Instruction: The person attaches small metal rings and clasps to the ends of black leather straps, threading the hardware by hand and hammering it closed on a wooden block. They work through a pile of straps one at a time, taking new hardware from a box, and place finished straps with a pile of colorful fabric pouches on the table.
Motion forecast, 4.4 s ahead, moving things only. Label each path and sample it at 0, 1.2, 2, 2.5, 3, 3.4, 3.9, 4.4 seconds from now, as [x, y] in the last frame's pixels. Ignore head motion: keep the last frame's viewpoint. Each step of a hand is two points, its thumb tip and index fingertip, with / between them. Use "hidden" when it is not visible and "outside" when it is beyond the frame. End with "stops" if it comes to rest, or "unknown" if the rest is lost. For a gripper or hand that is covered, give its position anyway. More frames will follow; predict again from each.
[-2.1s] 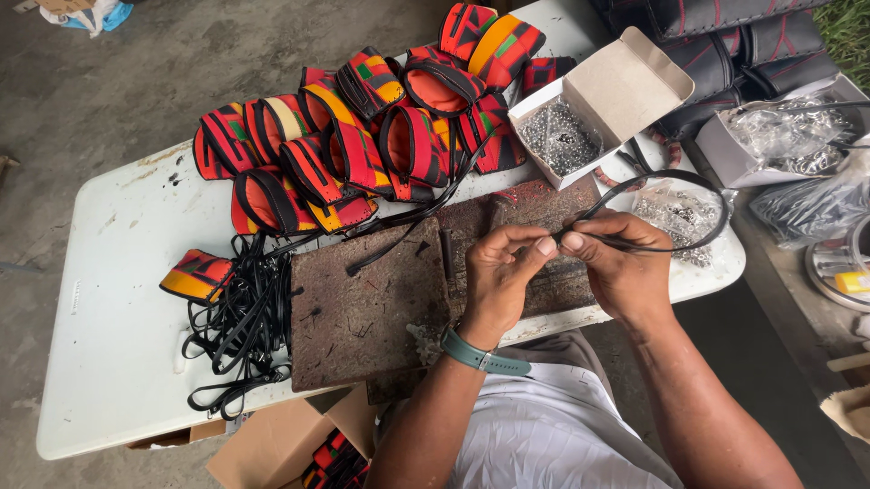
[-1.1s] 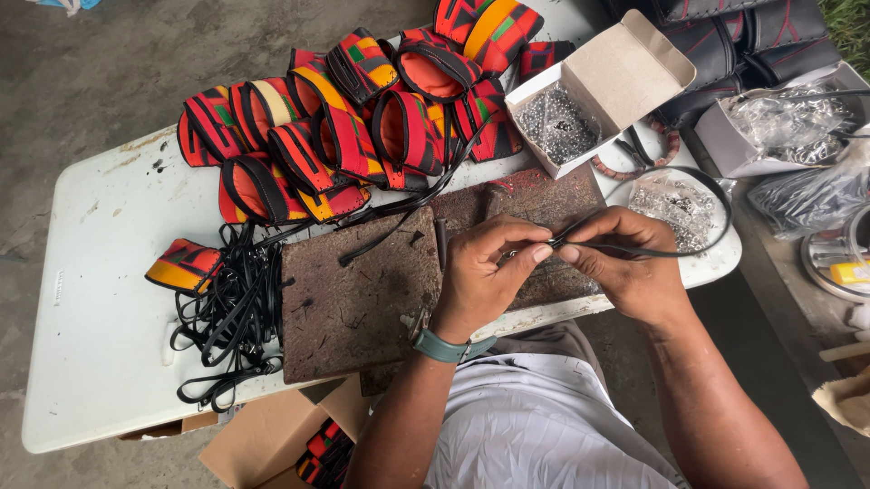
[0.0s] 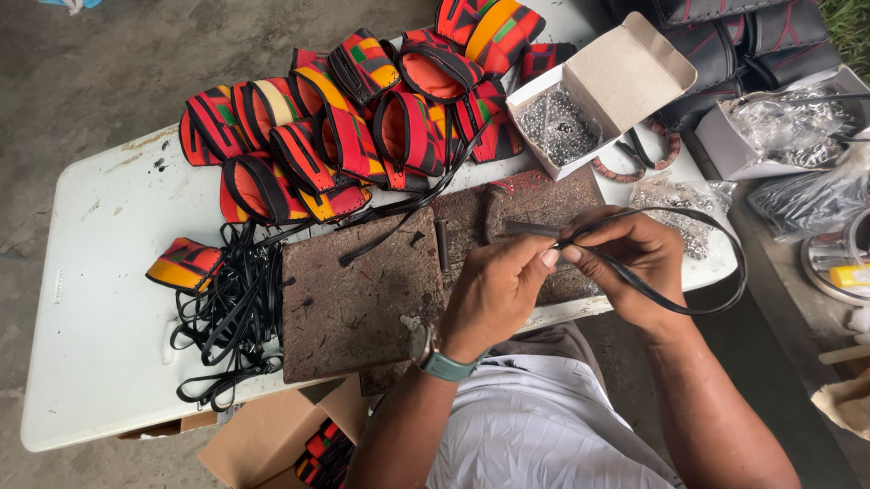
looped black leather strap: [666, 265] [563, 268] [578, 240] [577, 241] [572, 240] [570, 250] [516, 271] [578, 242]
left hand: [553, 252]/[557, 238] [505, 299]/[498, 304] [501, 284]/[499, 283] [498, 297]/[488, 302] [479, 307]/[497, 285] [488, 298]/[488, 294] [483, 299]/[494, 289] [499, 298]/[491, 298]
right hand: [570, 254]/[585, 244] [570, 114]/[576, 119] [517, 274]/[513, 267] [515, 279]/[511, 274] [516, 283]/[511, 278] [509, 302]/[509, 294] [526, 268]/[518, 261] [515, 276]/[502, 262]

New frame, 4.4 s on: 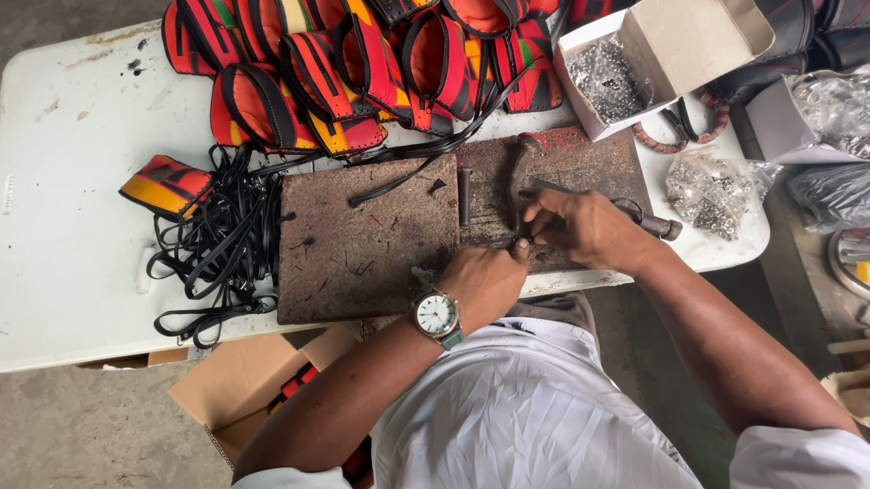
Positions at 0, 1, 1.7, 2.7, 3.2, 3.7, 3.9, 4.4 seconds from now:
looped black leather strap: [620, 208] hidden [568, 241] [583, 247] [578, 251] [575, 252] [574, 246] [582, 242]
thick metal rivet setter: [464, 197] [464, 197] [464, 197] [481, 189] [490, 184] [481, 185] [467, 187] [520, 227]
left hand: [524, 259]/[513, 258] [503, 267]/[518, 228] [499, 265]/[517, 246] [478, 179]/[478, 161] [495, 195]/[483, 161] [487, 192]/[481, 174] [475, 200]/[462, 164] [533, 241]/[525, 225]
right hand: [545, 237]/[533, 221] [528, 238]/[524, 186] [528, 249]/[537, 236] [550, 270]/[537, 252] [554, 272]/[538, 250] [532, 253]/[541, 247] [536, 269]/[535, 248] [545, 287]/[539, 253]

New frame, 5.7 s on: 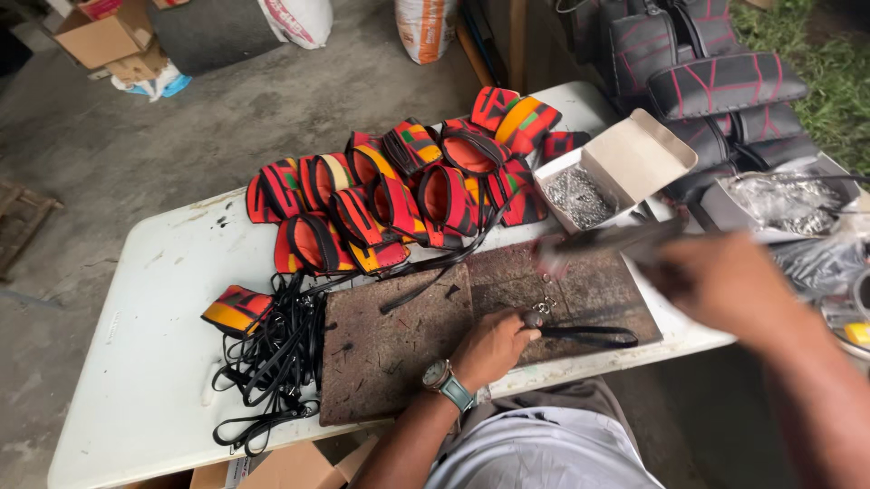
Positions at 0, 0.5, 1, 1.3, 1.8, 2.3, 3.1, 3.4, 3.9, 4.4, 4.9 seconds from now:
looped black leather strap: [587, 334] [587, 334] [587, 334] [558, 326] [830, 184] [796, 172] stops
black leather strap: [455, 262] [455, 262] [455, 262] [455, 262] [455, 262] [455, 262] [455, 262] [455, 262] [501, 212] [501, 205] [513, 227]
metal claw hammer: [618, 240] [589, 258] [559, 262] [576, 268] stops
thick metal rivet setter: [531, 321] [530, 317] [526, 316] [507, 308] [477, 297] [497, 277] hidden hidden [491, 288] [491, 288] hidden
clear plastic bag of rivets: [691, 277] [691, 277] [691, 277] [691, 277] [691, 277] [691, 277] [684, 286] [682, 281] [675, 281] stops
left hand: [536, 333]/[535, 318] [535, 330]/[534, 320] [534, 330]/[534, 319] [517, 318]/[519, 315] [492, 304]/[490, 302] [511, 288]/[498, 293] [524, 280]/[513, 280] [531, 256]/[521, 256] [497, 232]/[487, 230] [513, 195]/[515, 195] [542, 262]/[529, 237]
right hand: [653, 270]/[657, 256] [600, 281]/[597, 247] [567, 296]/[567, 274] [581, 338]/[578, 329] [818, 159]/[815, 150] [825, 187]/[823, 156] [684, 276]/[681, 268] [686, 276]/[688, 271] [677, 278]/[680, 269] stops

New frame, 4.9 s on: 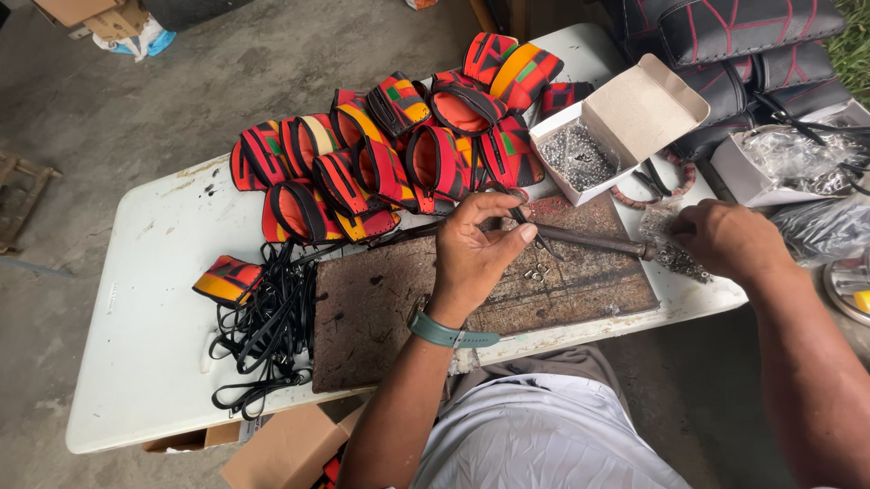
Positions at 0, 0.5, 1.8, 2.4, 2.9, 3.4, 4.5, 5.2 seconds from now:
black leather strap: [500, 193] [507, 193] [518, 200] [510, 202] [490, 211] [499, 211] [473, 212] [480, 208]
left hand: [530, 230]/[516, 203] [522, 217]/[525, 191] [530, 236]/[545, 241] [522, 243]/[529, 230] [520, 230]/[514, 240] [534, 236]/[537, 241] [494, 236]/[492, 233] [490, 226]/[489, 220]
right hand: [676, 239]/[678, 231] [697, 218]/[714, 209] [566, 274]/[559, 260] [546, 265]/[548, 254] [560, 256]/[559, 253] [557, 262]/[555, 257] [689, 238]/[678, 237] outside

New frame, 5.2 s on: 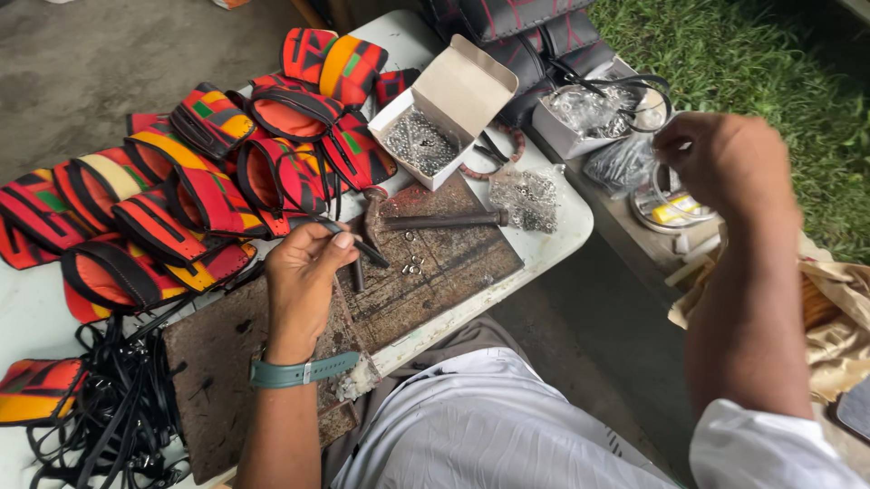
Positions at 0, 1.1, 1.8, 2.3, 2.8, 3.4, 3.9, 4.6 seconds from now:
black leather strap: [324, 223] [262, 299] [264, 293] [264, 293] [267, 295] [263, 276] [270, 273] [270, 273]
metal claw hammer: [430, 221] [430, 221] [430, 221] [430, 221] [430, 221] [430, 221] [417, 223] [420, 173]
thin metal hole punch: hidden hidden hidden [329, 356] [182, 393] [301, 299] [299, 311] [300, 318]
left hand: [346, 236]/[344, 230] [299, 326]/[288, 329] [265, 334]/[258, 329] [314, 361]/[316, 335] [174, 398]/[164, 393] [301, 295]/[299, 294] [303, 306]/[300, 305] [317, 324]/[309, 324]
right hand: [659, 157]/[653, 148] [641, 210]/[628, 195] unknown

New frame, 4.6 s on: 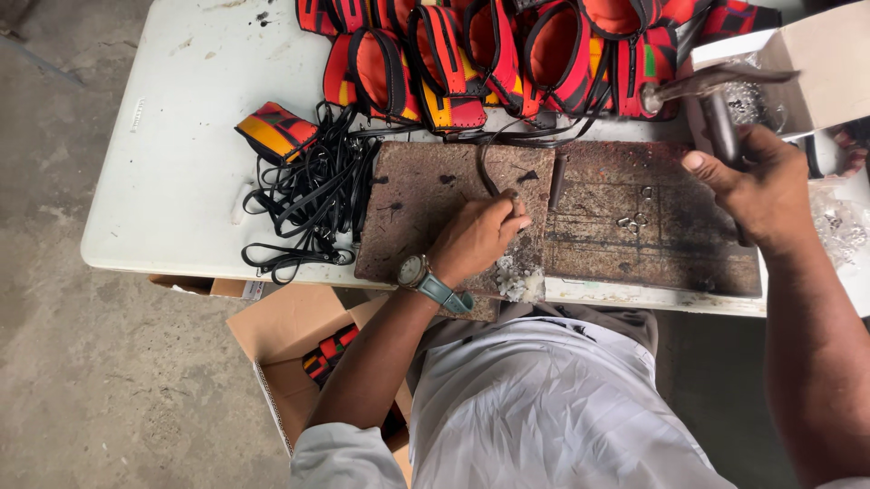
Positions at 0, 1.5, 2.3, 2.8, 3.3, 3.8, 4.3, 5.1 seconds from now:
black leather strap: [483, 152] [483, 152] [483, 152] [483, 152] [483, 152] [483, 152] [500, 151] [630, 129]
metal claw hammer: [723, 133] [665, 158] [677, 190] stops
thin metal hole punch: [515, 202] [526, 176] outside hidden hidden hidden hidden hidden
clear plastic bag of rivets: [836, 228] [836, 228] [836, 228] [836, 228] [836, 228] [836, 228] [810, 232] [824, 231]
left hand: [528, 218]/[517, 213] [542, 187]/[525, 185] outside outside [525, 143]/[515, 137] [505, 163]/[496, 150] [480, 215]/[466, 211] [639, 179]/[630, 150]
right hand: [696, 159]/[714, 157] [669, 183]/[657, 143] outside outside [733, 222]/[735, 199] [788, 214]/[790, 205] [823, 224]/[826, 215] [828, 211]/[830, 197]

